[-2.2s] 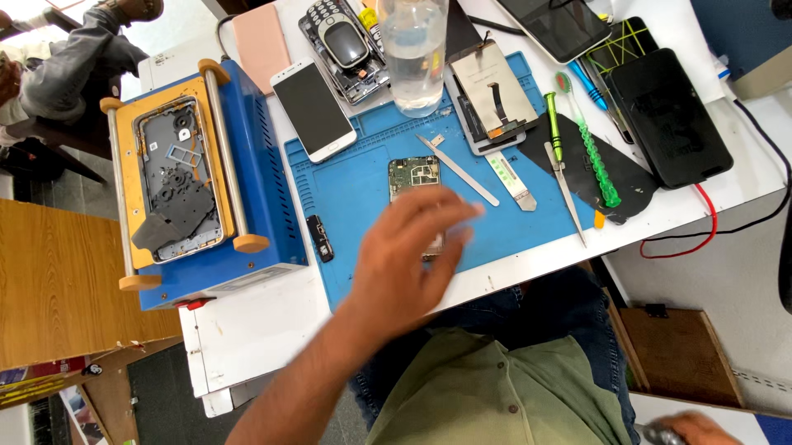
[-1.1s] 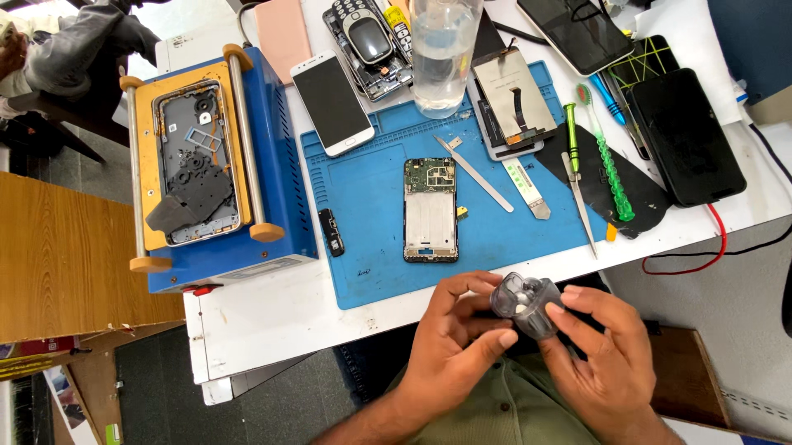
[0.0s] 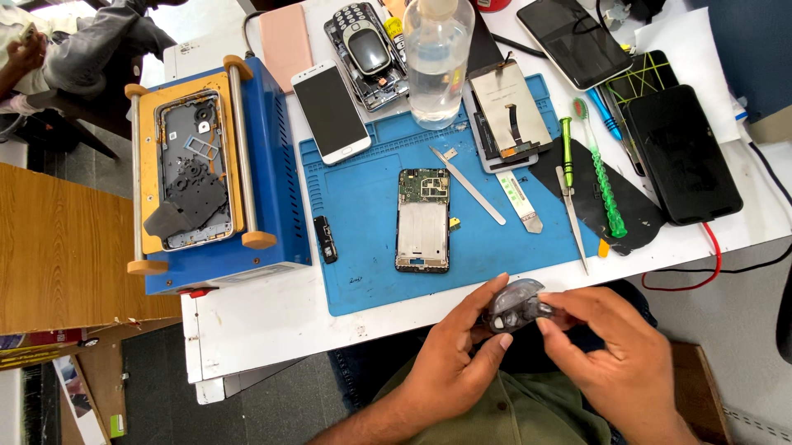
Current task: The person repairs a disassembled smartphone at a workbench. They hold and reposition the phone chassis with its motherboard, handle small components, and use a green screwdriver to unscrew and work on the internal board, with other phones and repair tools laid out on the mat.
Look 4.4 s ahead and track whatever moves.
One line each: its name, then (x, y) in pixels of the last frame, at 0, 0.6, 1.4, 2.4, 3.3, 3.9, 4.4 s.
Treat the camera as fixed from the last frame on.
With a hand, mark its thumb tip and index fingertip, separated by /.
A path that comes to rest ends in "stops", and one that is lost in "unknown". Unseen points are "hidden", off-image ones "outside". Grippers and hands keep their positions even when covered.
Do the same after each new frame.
grey translucent earbud case: (516, 307) (551, 350) (531, 342) hidden hidden hidden hidden
left hand: (504, 343)/(502, 282) (536, 347)/(553, 334) (515, 337)/(530, 322) (437, 186)/(452, 164) (420, 181)/(434, 167) (430, 184)/(446, 169) (427, 183)/(441, 167)
right hand: (547, 331)/(550, 300) (627, 278)/(636, 261) (589, 315)/(608, 270) (557, 242)/(577, 223) (637, 167)/(700, 116) (727, 112)/(700, 72) (730, 131)/(709, 99)

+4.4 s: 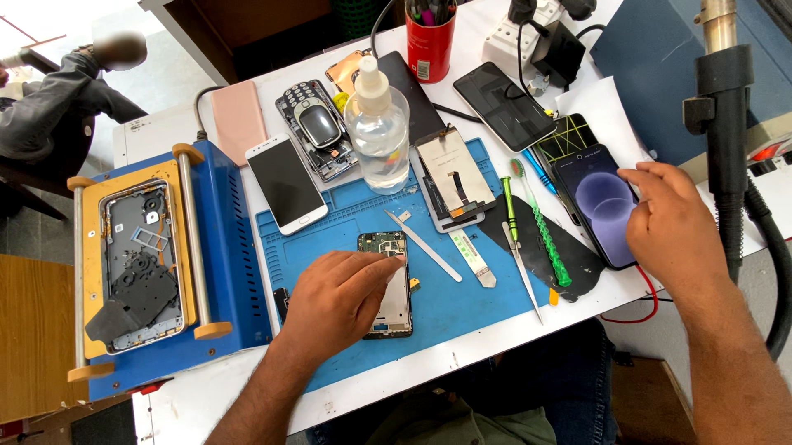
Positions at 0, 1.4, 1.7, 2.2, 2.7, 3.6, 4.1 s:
left hand: (387, 278)/(399, 262) (392, 261)/(402, 247) (399, 259)/(408, 244) (397, 256)/(406, 241) (399, 252)/(408, 237) stops
right hand: (647, 203)/(626, 175) (644, 230)/(643, 195) (641, 243)/(637, 213) (651, 225)/(657, 190) (643, 225)/(641, 191) (631, 232)/(650, 195) (620, 230)/(641, 194)

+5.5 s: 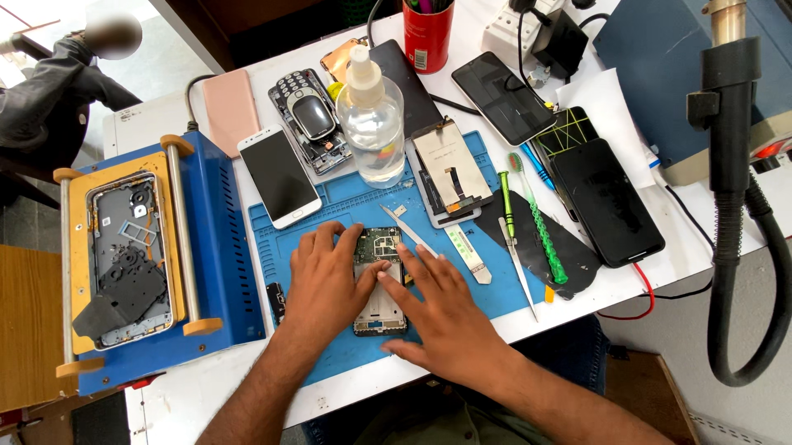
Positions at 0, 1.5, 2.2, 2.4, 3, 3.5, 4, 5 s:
phone chassis with green motherboard: (379, 281) (374, 263) stops
black smartphone with red charging cable: (606, 203) (606, 203) (606, 203) (596, 192) (586, 182) (591, 184) (607, 200) (597, 192)
left hand: (381, 265)/(357, 229) (367, 255)/(356, 204) stops
right hand: (386, 351)/(382, 278) (627, 212)/(617, 184) (617, 217)/(636, 171) (574, 216)/(627, 161) (567, 209)/(607, 144) (571, 212)/(619, 138) (641, 251)/(700, 204) (580, 232)/(628, 166)

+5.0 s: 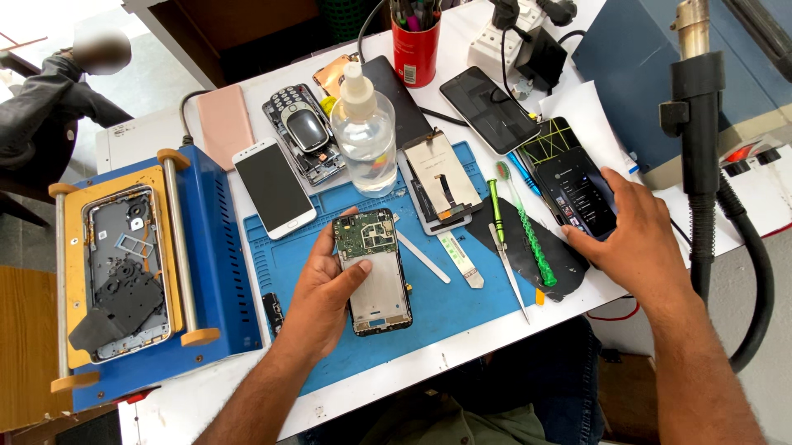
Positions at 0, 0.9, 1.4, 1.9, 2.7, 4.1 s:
phone chassis with green motherboard: (372, 272) (333, 276) (327, 285) (321, 287) (300, 254) (321, 246)
black smartphone with red charging cable: (582, 198) (567, 208) stops
small green sub-board with flex cable: hidden (383, 310) (396, 327) (359, 276) (356, 300) (354, 285)
left hand: (366, 262)/(354, 213) (321, 270)/(309, 218) (309, 267)/(310, 234) (301, 272)/(303, 247) (292, 282)/(280, 229) (345, 301)/(331, 243)
right hand: (567, 236)/(609, 173) (495, 270)/(493, 247) (395, 327)/(396, 316) (394, 269)/(396, 260) (381, 282)/(370, 279) (365, 308)/(378, 273)

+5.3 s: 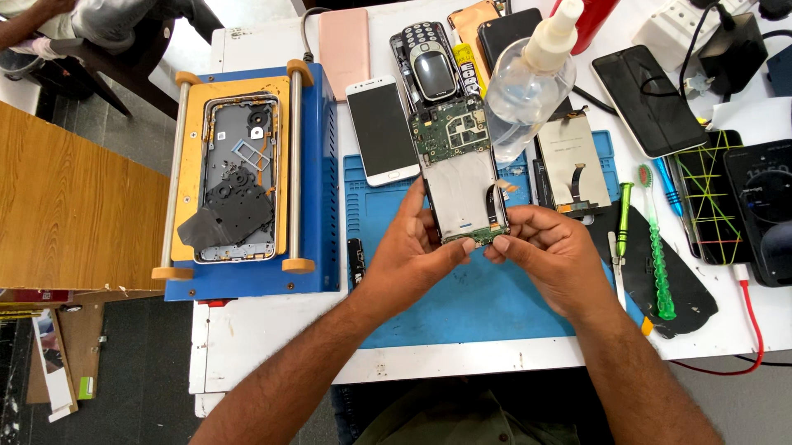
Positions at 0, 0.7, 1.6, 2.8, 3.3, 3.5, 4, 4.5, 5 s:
phone chassis with green motherboard: (459, 173) (459, 184) (448, 189) (448, 194) (448, 192) (447, 192) (449, 195) stops
small green sub-board with flex cable: (485, 231) (481, 240) (464, 247) (463, 256) (460, 254) (461, 255) (464, 257) stops
left hand: (468, 243)/(440, 167) (471, 247)/(455, 188) (467, 248)/(443, 183) (461, 259)/(431, 183) (461, 257)/(433, 184) (462, 257)/(428, 183) (463, 261)/(430, 188) stops
right hand: (504, 240)/(493, 222) (488, 254)/(487, 216) (494, 253)/(477, 227) (484, 260)/(477, 239) (493, 263)/(477, 240) (488, 261)/(477, 238) (490, 261)/(478, 240) (492, 263)/(480, 249) (494, 264)/(481, 250)

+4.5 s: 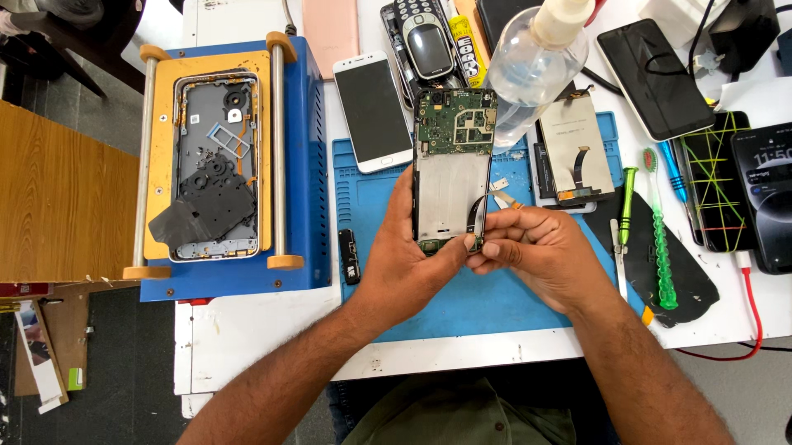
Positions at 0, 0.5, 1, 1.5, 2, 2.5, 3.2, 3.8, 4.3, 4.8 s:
phone chassis with green motherboard: (452, 171) (452, 172) (451, 173) (455, 174) (467, 177) (462, 173) (466, 178) stops
small green sub-board with flex cable: (465, 239) (466, 238) (467, 239) (473, 238) (484, 237) (482, 236) (484, 240) stops
left hand: (466, 241)/(429, 159) (465, 243)/(427, 159) (468, 244)/(431, 163) (471, 242)/(437, 169) (479, 246)/(446, 175) (483, 245)/(448, 171) (484, 246)/(448, 171) (484, 249)/(449, 170) (489, 244)/(453, 168) (489, 250)/(457, 172)
right hand: (491, 242)/(479, 228) (494, 243)/(480, 228) (492, 243)/(478, 229) (496, 242)/(485, 227) (501, 244)/(494, 236) (505, 245)/(493, 232) (505, 239)/(493, 231) (508, 238)/(497, 236) (511, 245)/(496, 232) (507, 251)/(497, 240)

